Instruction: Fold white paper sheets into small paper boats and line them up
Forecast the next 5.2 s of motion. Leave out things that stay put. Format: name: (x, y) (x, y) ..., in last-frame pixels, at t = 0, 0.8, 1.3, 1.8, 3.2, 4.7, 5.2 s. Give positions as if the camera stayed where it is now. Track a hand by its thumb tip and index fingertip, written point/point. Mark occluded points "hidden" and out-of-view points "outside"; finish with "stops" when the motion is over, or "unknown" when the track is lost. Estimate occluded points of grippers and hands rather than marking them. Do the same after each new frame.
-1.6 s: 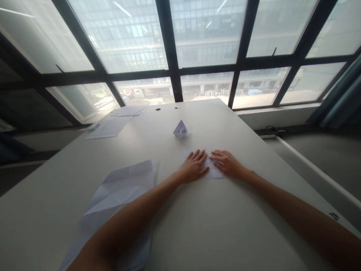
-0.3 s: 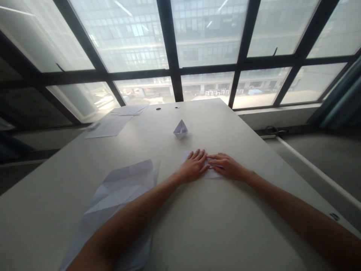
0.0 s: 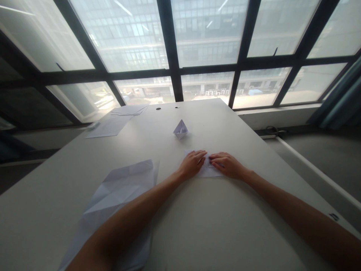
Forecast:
left hand: (205, 158)/(208, 153) (203, 157)/(201, 140) (211, 168)/(214, 158) (208, 164)/(210, 157) (211, 168)/(212, 160) (207, 163)/(212, 157) (207, 163)/(209, 155)
right hand: (213, 164)/(208, 165) (216, 162)/(211, 163) (216, 163)/(211, 162) (215, 165)/(211, 166) (219, 158)/(215, 159) (213, 164)/(207, 162) (215, 159)/(213, 159)

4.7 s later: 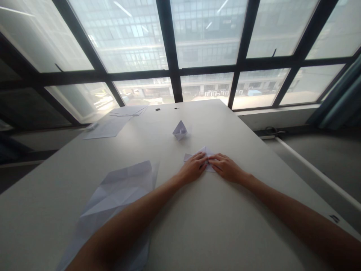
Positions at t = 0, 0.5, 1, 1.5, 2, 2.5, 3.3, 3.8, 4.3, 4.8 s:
white paper sheet folded into a triangle: (207, 162) (209, 161) (209, 162) (208, 162) (209, 158) (211, 156) (210, 152) stops
left hand: (207, 164)/(211, 158) (207, 164)/(208, 156) (203, 162)/(204, 152) (202, 161)/(203, 152) (197, 157)/(204, 148) (200, 156)/(205, 157) (195, 155)/(201, 155) (196, 153)/(199, 152) (193, 153)/(196, 150) (192, 157)/(197, 145)
right hand: (213, 165)/(207, 164) (215, 161)/(213, 160) (214, 163)/(214, 155) (214, 163)/(213, 154) (217, 158)/(215, 148) (221, 155)/(217, 155) (221, 154)/(219, 154) (225, 151)/(222, 152) (226, 152)/(224, 148) (228, 153)/(226, 150)

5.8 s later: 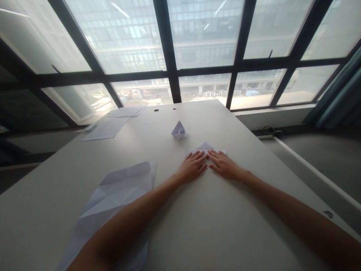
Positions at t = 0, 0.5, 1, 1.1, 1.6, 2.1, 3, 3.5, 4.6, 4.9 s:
left hand: (207, 165)/(208, 154) (204, 162)/(203, 153) (201, 160)/(200, 152) (200, 160)/(200, 153) (199, 159)/(199, 150) (199, 159)/(200, 149) (199, 160)/(201, 147) (198, 157)/(199, 150) (196, 156)/(199, 156) (195, 158)/(200, 154)
right hand: (209, 166)/(206, 153) (210, 163)/(207, 153) (216, 156)/(218, 149) (217, 156)/(217, 151) (216, 158)/(214, 153) (216, 159)/(212, 150) (216, 158)/(213, 149) (218, 153)/(215, 153) stops

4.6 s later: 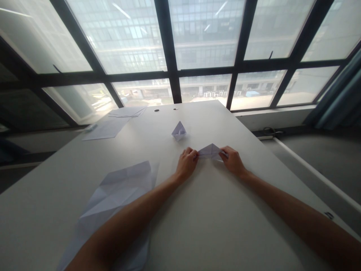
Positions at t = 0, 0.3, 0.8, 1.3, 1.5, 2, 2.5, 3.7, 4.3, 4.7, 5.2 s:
white paper sheet folded into a triangle: (210, 153) (210, 151) (210, 152) (210, 153) (210, 153) (210, 153) (210, 153) (209, 152) (207, 147) (203, 143) (208, 146)
right hand: (220, 153)/(218, 153) (220, 153)/(217, 153) (220, 153)/(217, 153) (219, 152)/(217, 154) (219, 153)/(217, 154) (219, 153)/(217, 153) (219, 152)/(217, 153) (222, 148)/(219, 148) (224, 148)/(227, 148) (221, 153)/(218, 145) (226, 145)/(228, 141)

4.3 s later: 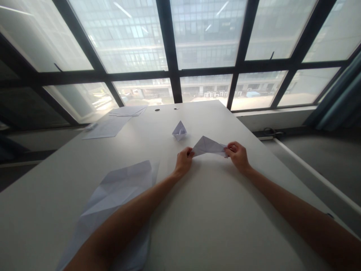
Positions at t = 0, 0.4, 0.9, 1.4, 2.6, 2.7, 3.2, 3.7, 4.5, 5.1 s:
white paper sheet folded into a triangle: (208, 147) (204, 143) (208, 146) (208, 146) (211, 155) (211, 155) (206, 156) (208, 162) stops
left hand: (194, 153)/(195, 153) (192, 152)/(194, 153) (195, 153)/(196, 153) (195, 152)/(196, 153) (199, 160)/(202, 160) (199, 160)/(201, 160) (201, 159)/(201, 158) (210, 171)/(211, 156) (210, 171)/(209, 155) (209, 173)/(212, 161)
right hand: (224, 148)/(228, 148) (221, 153)/(218, 145) (227, 145)/(229, 141) (224, 146)/(224, 148) (226, 153)/(226, 154) (226, 153)/(226, 156) (214, 161)/(213, 155) (212, 164)/(208, 154) (212, 164)/(209, 154) (216, 158)/(214, 151)

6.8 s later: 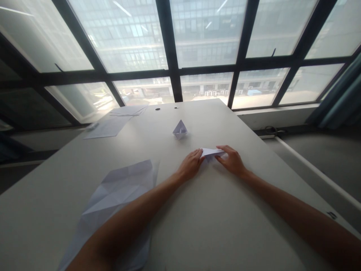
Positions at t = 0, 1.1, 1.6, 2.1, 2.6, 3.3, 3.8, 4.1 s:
left hand: (205, 157)/(205, 151) (196, 157)/(204, 150) (199, 161)/(206, 153) (209, 165)/(211, 154) (202, 159)/(207, 151) (210, 166)/(213, 165) (211, 168)/(212, 165) (210, 168)/(213, 156)
right hand: (217, 155)/(216, 147) (218, 156)/(209, 150) (220, 159)/(208, 154) (213, 164)/(207, 154) (213, 166)/(208, 154) (220, 162)/(209, 154) (219, 161)/(209, 159) (214, 165)/(209, 155)

